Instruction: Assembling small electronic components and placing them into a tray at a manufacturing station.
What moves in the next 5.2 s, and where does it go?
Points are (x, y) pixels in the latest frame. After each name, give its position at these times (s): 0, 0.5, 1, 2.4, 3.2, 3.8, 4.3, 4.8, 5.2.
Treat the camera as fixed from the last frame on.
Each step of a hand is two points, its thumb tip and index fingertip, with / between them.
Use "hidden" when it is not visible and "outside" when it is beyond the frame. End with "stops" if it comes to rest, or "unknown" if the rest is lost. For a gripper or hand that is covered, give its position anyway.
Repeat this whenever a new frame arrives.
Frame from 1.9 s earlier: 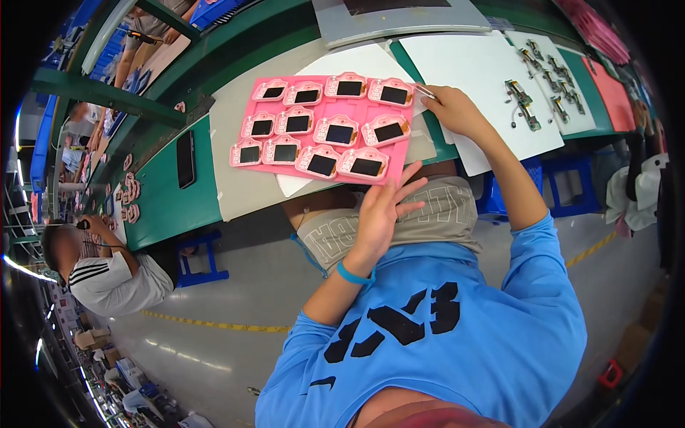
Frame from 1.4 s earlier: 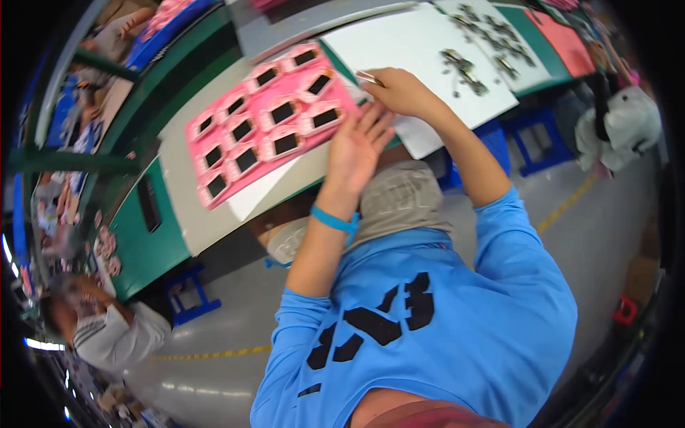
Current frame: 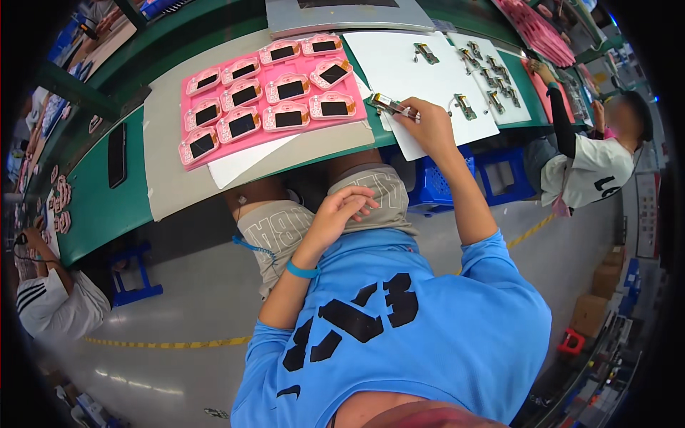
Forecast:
metal tweezers: (400, 109) (414, 68) (392, 99) (371, 128) (367, 146) (360, 143) (361, 123) (364, 132) (364, 132)
green circuit board with battery: (390, 105) (378, 98) (353, 177) (324, 95) (343, 83) (342, 83) (344, 88) stops
pink toy shell with screen: (333, 107) (333, 107) (333, 107) (333, 107) (333, 107) (333, 107) (348, 106) stops
left hand: (361, 201)/(373, 195) (343, 172)/(361, 168) (330, 135)/(393, 158) (330, 120)/(324, 121) (344, 109)/(336, 96) (341, 109)/(334, 93) (345, 109)/(341, 104) (346, 112)/(343, 107) (347, 114)/(344, 109)
right hand: (399, 118)/(402, 112) (424, 72)/(420, 67) (390, 110)/(384, 113) (378, 133)/(362, 133) (363, 131)/(356, 145) (355, 129)/(351, 141) (363, 126)/(356, 137) (364, 135)/(356, 133) (366, 136)/(359, 134)

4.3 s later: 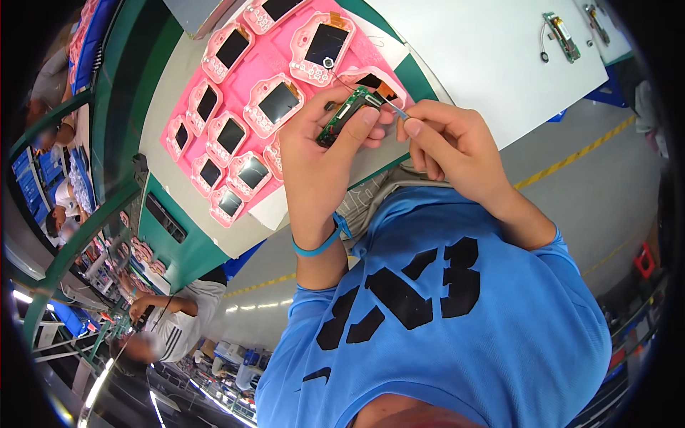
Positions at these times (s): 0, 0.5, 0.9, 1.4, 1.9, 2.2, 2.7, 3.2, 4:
metal tweezers: (405, 114) (414, 122) (414, 124) (475, 98) (409, 73) (408, 74) (405, 75) (407, 69) (408, 75)
green circuit board with battery: (349, 116) (347, 119) (349, 119) (396, 100) (384, 88) (382, 89) (381, 90) (383, 87) (388, 90)
pink toy shell with screen: (375, 90) (376, 94) (376, 96) (398, 78) (386, 80) stops
left hand: (370, 109)/(362, 89) (373, 115)/(367, 94) (377, 116)/(370, 97) (364, 71)/(382, 59) (372, 109)/(350, 61) (380, 105)/(359, 51) (383, 107)/(353, 56) (391, 105)/(351, 54) (390, 106)/(350, 56)
right hand: (410, 123)/(403, 141) (415, 130)/(401, 124) (418, 133)/(406, 126) (470, 107)/(447, 84) (405, 84)/(387, 57) (411, 84)/(392, 57) (411, 82)/(392, 59) stops

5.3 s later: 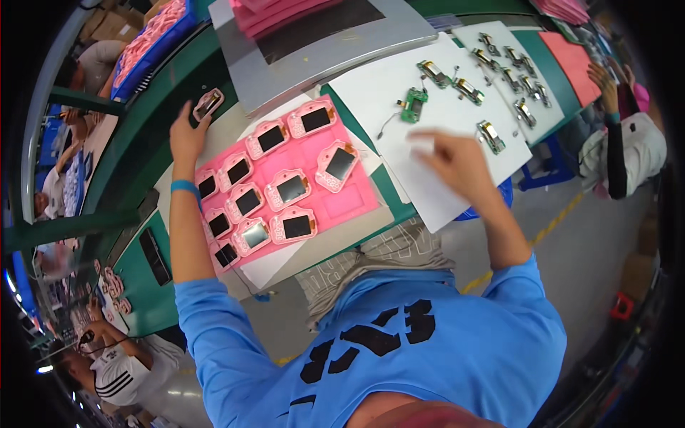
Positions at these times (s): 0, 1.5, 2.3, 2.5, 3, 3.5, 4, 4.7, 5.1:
metal tweezers: hidden (354, 176) (404, 202) (393, 201) (399, 231) (396, 235) (389, 229) stops
green circuit board with battery: (208, 105) (191, 163) stops
pink toy shell with screen: (208, 105) (191, 163) stops
pink toy shell with screen: (337, 166) (336, 179) (375, 205) (375, 205) (375, 205) (375, 205) (375, 205) (369, 218) (369, 220)
green circuit board with battery: (413, 105) (336, 292) (350, 179) (347, 178) (338, 188) (339, 189) (335, 192) (348, 224) (350, 227)
left hand: (204, 120)/(190, 106) (344, 284)/(351, 291) (371, 188)/(358, 187) (372, 186)/(359, 184) (358, 193)/(355, 187) (359, 192)/(354, 187) (355, 198)/(348, 190) (356, 222)/(355, 209) (359, 225)/(358, 215)
right hand: (412, 160)/(406, 139) (355, 182)/(345, 170) (406, 205)/(394, 217) (401, 207)/(391, 222) (387, 212)/(389, 233) (383, 218)/(388, 238) (379, 219)/(386, 238) (388, 236)/(390, 243) (388, 237)/(391, 242)

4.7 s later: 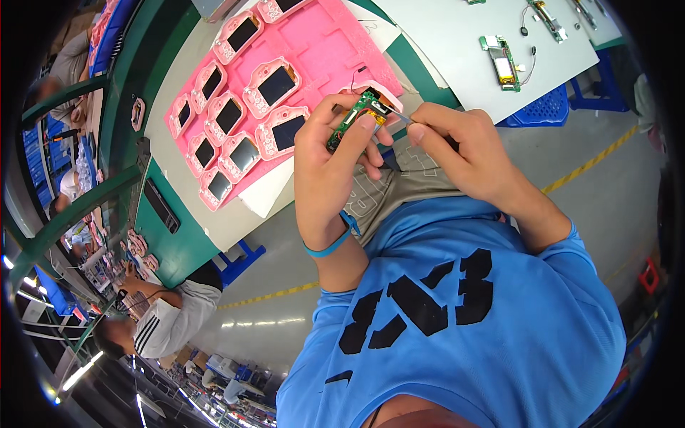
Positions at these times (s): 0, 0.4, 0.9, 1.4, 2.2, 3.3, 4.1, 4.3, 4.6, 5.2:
metal tweezers: (412, 122) (413, 125) (425, 115) (397, 86) (405, 89) (467, 46) hidden hidden hidden hidden
pink toy shell with screen: (378, 102) (379, 105) (397, 92) (387, 107) (376, 89) (372, 90) (166, 49) stops
green circuit board with battery: (356, 120) (358, 122) (364, 99) (381, 97) (383, 92) (374, 88) (166, 49) stops
green circuit board with battery: hidden hidden hidden outside outside outside outside outside outside (415, 29)
left hand: (367, 116)/(366, 99) (371, 119)/(370, 105) (385, 85)/(381, 84) (322, 70)/(362, 59) (375, 113)/(335, 63) (370, 124)/(330, 93) (154, 59)/(138, 55) (204, 126)/(192, 88) (420, 227)/(433, 200) (422, 139)/(445, 140)
right hand: (418, 134)/(422, 145) (418, 136)/(423, 145) (432, 126)/(433, 130) (408, 91)/(377, 69) (407, 94)/(374, 76) (431, 66)/(409, 34) (461, 10)/outside (467, 11)/outside (441, 5)/outside (441, 29)/outside

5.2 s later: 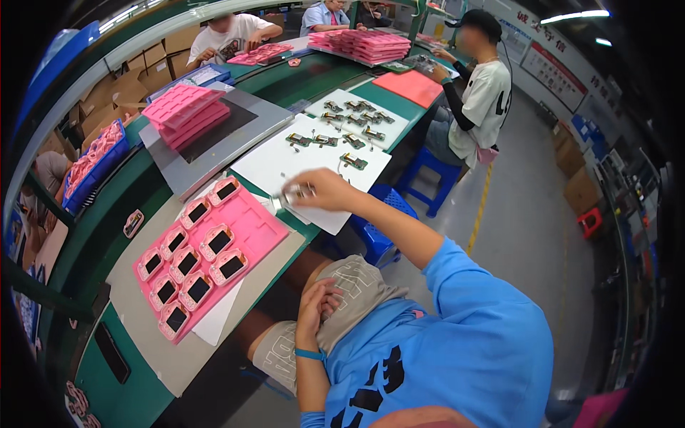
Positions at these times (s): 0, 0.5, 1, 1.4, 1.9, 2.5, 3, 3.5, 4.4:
green circuit board with battery: (285, 199) (332, 288) (291, 272) (281, 270) hidden hidden hidden hidden hidden
left hand: (317, 282)/(334, 279) (330, 272)/(345, 273) (294, 254)/(299, 257) (275, 246)/(279, 248) (261, 248)/(264, 249) (283, 267)/(286, 269) (304, 296)/(301, 299) (285, 294)/(285, 287) (371, 305)/(364, 296)
right hand: (297, 196)/(289, 182) (348, 283)/(333, 275) (341, 243)/(337, 242) (340, 255)/(337, 254) (340, 233)/(336, 233) (284, 241)/(280, 243) (281, 227)/(269, 238) (317, 214)/(301, 208) (374, 220)/(354, 213)

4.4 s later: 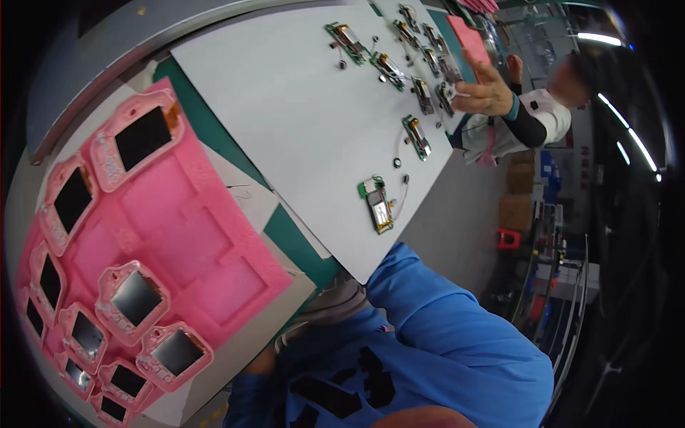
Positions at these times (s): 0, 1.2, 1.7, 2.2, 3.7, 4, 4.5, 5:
metal tweezers: hidden hidden hidden hidden hidden hidden (314, 347) (260, 374)
green circuit board with battery: hidden hidden hidden hidden hidden outside (173, 333) (161, 351)
left hand: (319, 277)/(317, 270) (229, 261)/(215, 252) (229, 253)/(229, 245) outside outside (245, 426)/(248, 418) (191, 327)/(176, 322) (187, 339)/(159, 323)

